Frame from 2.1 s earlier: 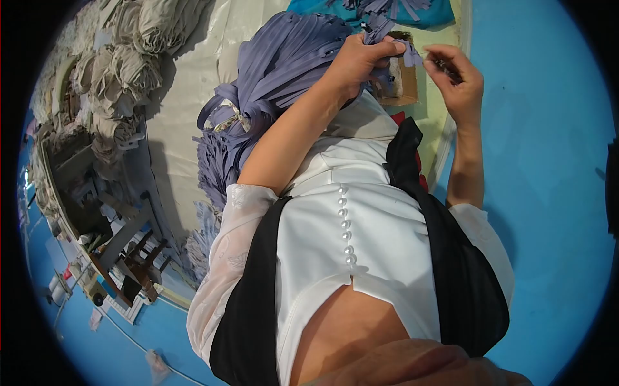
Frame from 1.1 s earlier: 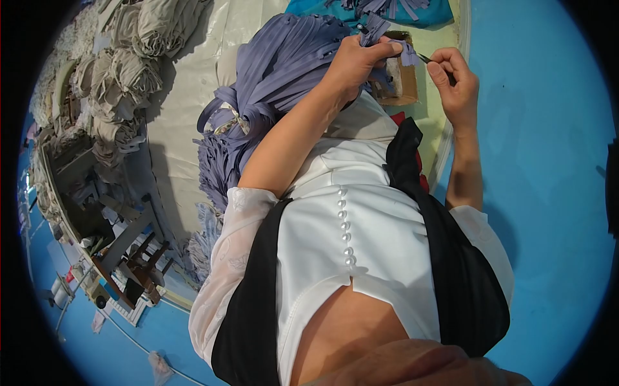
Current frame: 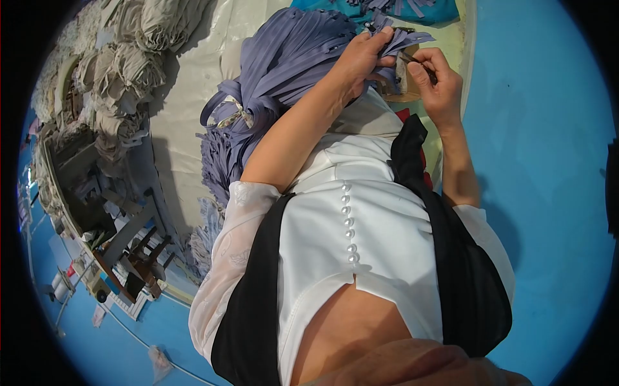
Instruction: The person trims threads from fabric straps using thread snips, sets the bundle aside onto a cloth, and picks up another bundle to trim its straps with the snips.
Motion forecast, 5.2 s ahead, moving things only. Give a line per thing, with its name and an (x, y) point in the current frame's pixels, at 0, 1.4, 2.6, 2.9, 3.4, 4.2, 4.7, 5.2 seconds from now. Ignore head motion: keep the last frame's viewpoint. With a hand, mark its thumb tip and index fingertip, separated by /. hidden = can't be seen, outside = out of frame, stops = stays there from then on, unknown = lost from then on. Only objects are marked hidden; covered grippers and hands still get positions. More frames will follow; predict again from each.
black thread snips: (419, 65) (421, 43) (388, 50) (394, 51) (395, 51) (426, 70) (423, 74) (403, 62)
small bunch of purple straps: (393, 42) (373, 46) (357, 63) (359, 61) (360, 61) (349, 54) (328, 163) hidden
left hand: (391, 28)/(395, 42) (378, 46)/(386, 59) (361, 46)/(358, 68) (360, 46)/(361, 67) (361, 45)/(363, 63) (329, 28)/(354, 33) (334, 140)/(315, 169) (327, 81)/(323, 62)
right hand: (412, 61)/(418, 61) (411, 43)/(417, 38) (382, 52)/(390, 42) (386, 52)/(394, 43) (390, 49)/(398, 42) (411, 73)/(409, 60) (410, 72)/(409, 69) (390, 59)/(390, 57)

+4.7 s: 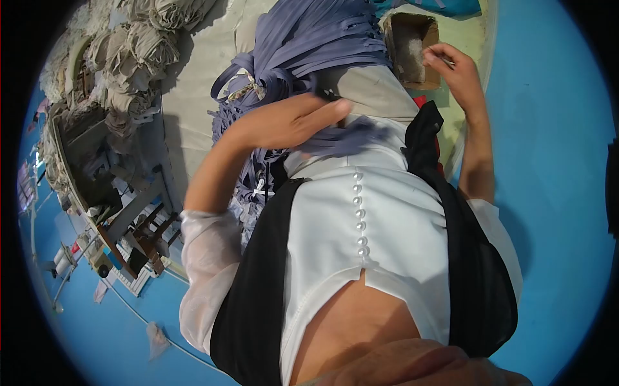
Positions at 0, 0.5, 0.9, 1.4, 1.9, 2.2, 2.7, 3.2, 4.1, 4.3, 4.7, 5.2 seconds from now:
black thread snips: (442, 58) (422, 44) (425, 45) (447, 39) (409, 18) (427, 33) (421, 46) (424, 51) (391, 7) (389, 8) (412, 8) (418, 35)
small bunch of purple straps: hidden hidden (379, 54) (383, 26) (377, 25) (372, 34) (371, 45) (374, 39) (364, 37) (365, 37) (366, 32) (372, 25)
left hand: (346, 114)/(326, 144) (343, 57)/(340, 37) (355, 67)/(360, 59) (385, 52)/(387, 26) (393, 49)/(392, 22) (378, 19)/(386, 13) (339, 54)/(343, 35) (361, 57)/(362, 42) (350, 16)/(373, 23) (352, 20)/(372, 25) (359, 14)/(367, 21) (372, 22)/(373, 22)
right hand: (429, 55)/(428, 52) (408, 40)/(409, 39) (412, 42)/(413, 43) (439, 38)/(436, 39) (399, 24)/(398, 29) (402, 30)/(401, 26) (400, 45)/(404, 42) (406, 49)/(407, 43) (375, 5)/outside (373, 7)/(387, 0) (408, 11)/(417, 9) (399, 27)/(411, 27)

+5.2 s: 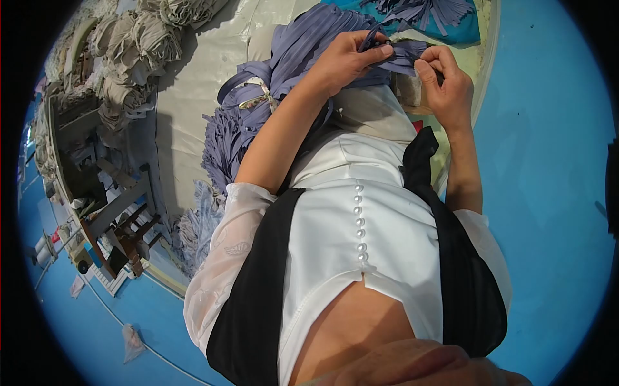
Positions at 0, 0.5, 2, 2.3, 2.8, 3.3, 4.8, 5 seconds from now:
black thread snips: (433, 69) (423, 57) (453, 62) (461, 59) (437, 48) (436, 54) (406, 68) (407, 63)
small bunch of purple straps: (393, 54) (394, 51) (395, 42) (400, 45) (391, 36) (392, 40) (386, 56) (380, 57)
left hand: (394, 52)/(392, 51) (396, 56)/(388, 57) (394, 38)/(382, 45) (403, 44)/(389, 49) (407, 51)/(399, 51) (408, 56)/(406, 49) (382, 49)/(389, 44) (383, 41)/(391, 47)
right hand: (417, 60)/(427, 61) (416, 58)/(416, 56) (444, 57)/(443, 60) (444, 50)/(447, 49) (425, 44)/(433, 42) (421, 47)/(433, 48) (408, 69)/(404, 58) (399, 60)/(397, 47)

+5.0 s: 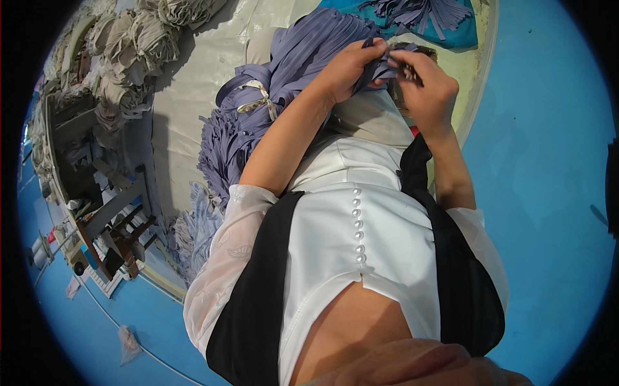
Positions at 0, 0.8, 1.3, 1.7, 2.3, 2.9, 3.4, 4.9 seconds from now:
black thread snips: (407, 70) (416, 47) (434, 50) (433, 73) (450, 57) (451, 66) (466, 72) hidden
small bunch of purple straps: (381, 64) (382, 63) (388, 59) (392, 58) (393, 56) (412, 59) (411, 56) (361, 50)
left hand: (384, 47)/(392, 53) (387, 51)/(388, 55) (393, 60)/(388, 54) (396, 62)/(388, 52) (393, 56)/(389, 47) (425, 68)/(419, 63) (417, 65)/(417, 57) (367, 37)/(372, 30)
right hand: (400, 67)/(398, 54) (405, 53)/(405, 59) (418, 49)/(415, 55) (417, 69)/(424, 73) (445, 58)/(436, 62) (438, 66)/(435, 59) (457, 65)/(455, 61) (448, 58)/(445, 61)

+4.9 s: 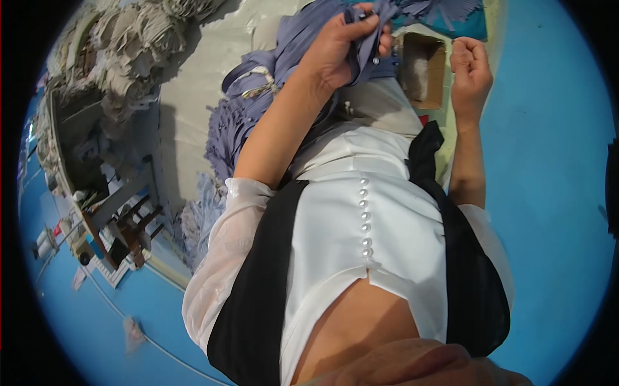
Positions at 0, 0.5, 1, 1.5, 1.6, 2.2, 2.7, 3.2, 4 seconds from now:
small bunch of purple straps: (367, 34) (300, 60) hidden hidden hidden hidden hidden hidden hidden
left hand: (372, 21)/(378, 14) (278, 26)/(287, 19) (285, 181)/(297, 161) (376, 72)/(380, 60) (378, 73)/(384, 62) (442, 45)/(436, 40) (431, 34)/(436, 35) (424, 30)/(432, 35) (426, 34)/(434, 41)
right hand: (456, 44)/(453, 47) (413, 44)/(410, 49) (431, 46)/(424, 53) (445, 41)/(437, 50) (451, 44)/(443, 53) (481, 46)/(472, 49) (458, 37)/(468, 41) (456, 40)/(467, 44) (452, 38)/(461, 45)

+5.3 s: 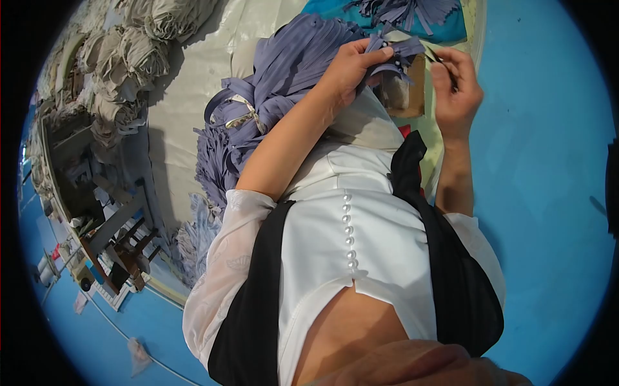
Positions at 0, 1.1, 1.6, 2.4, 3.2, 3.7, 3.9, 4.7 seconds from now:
black thread snips: (441, 64) (424, 74) (449, 53) (435, 67) (435, 63) (437, 63) (433, 63) (441, 51)
fanned bunch of purple straps: (390, 55) (384, 59) (395, 59) (393, 64) (396, 66) stops
left hand: (393, 51)/(392, 53) (376, 37)/(388, 48) (393, 71)/(392, 57) (402, 77)/(393, 42) (390, 74)/(398, 38) (382, 66)/(396, 38) (380, 69)/(399, 35) (378, 74)/(399, 40)
right hand: (437, 62)/(440, 53) (415, 64)/(408, 60) (437, 48)/(434, 47) (418, 59)/(427, 61) (421, 55)/(428, 62) (425, 57)/(429, 61) (419, 58)/(431, 60) (440, 53)/(433, 57)

